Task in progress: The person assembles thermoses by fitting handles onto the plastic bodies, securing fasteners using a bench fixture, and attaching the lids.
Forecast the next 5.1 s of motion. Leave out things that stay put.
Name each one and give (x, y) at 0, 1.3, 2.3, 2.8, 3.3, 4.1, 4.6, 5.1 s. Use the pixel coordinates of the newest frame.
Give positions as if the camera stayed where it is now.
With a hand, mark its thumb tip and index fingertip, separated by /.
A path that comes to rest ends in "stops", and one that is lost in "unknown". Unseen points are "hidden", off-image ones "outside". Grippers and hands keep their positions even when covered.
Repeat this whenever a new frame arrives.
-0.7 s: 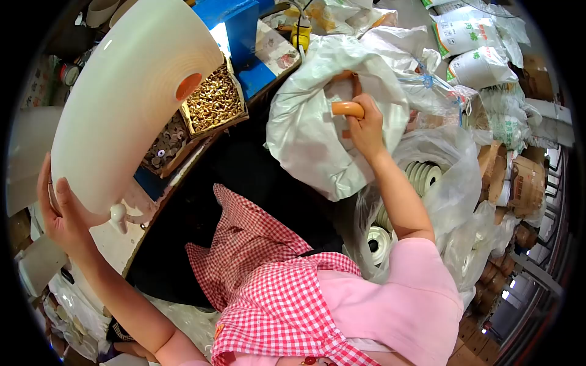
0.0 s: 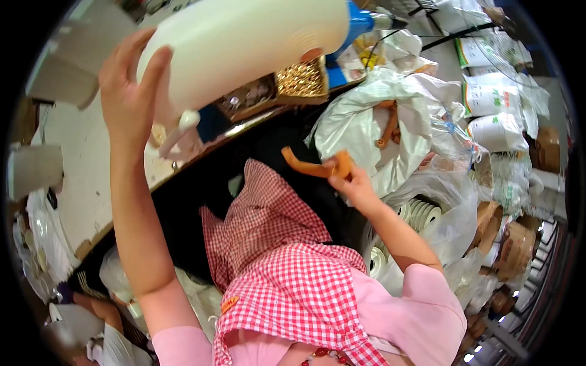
white plastic thermos body: (240, 50) (167, 72) (174, 90) (172, 89) (160, 75) (166, 71) (200, 58) (279, 36)
orange plastic handle: (316, 169) outside (175, 32) (185, 36) (149, 18) outside outside outside
left hand: (164, 47)/(155, 31) (159, 65)/(133, 47) (160, 66)/(135, 50) (159, 66)/(133, 50) (158, 70)/(131, 49) (159, 46)/(151, 32) (187, 54)/(156, 29) outside
right hand: (333, 176)/(329, 165) (155, 27)/(174, 0) (134, 23)/(152, 37) (137, 22)/(154, 41) (124, 50)/(154, 33) outside outside (373, 20)/(377, 11)

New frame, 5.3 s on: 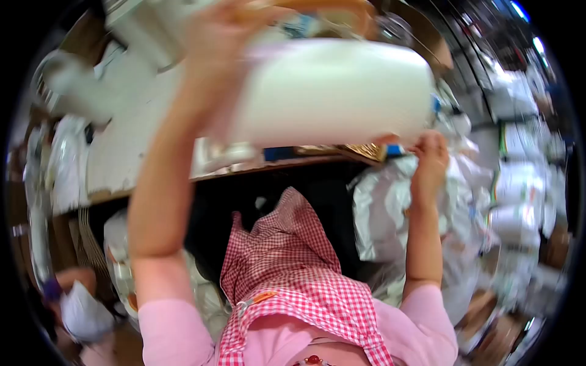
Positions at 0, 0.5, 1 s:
white plastic thermos body: (325, 91) (177, 200) (180, 204)
orange plastic handle: (311, 5) (115, 176) (122, 184)
left hand: (270, 20)/(262, 13) (103, 202)/(97, 197) (114, 210)/(107, 205)
right hand: (429, 136)/(422, 133) (358, 118)/(357, 114) (365, 121)/(365, 117)

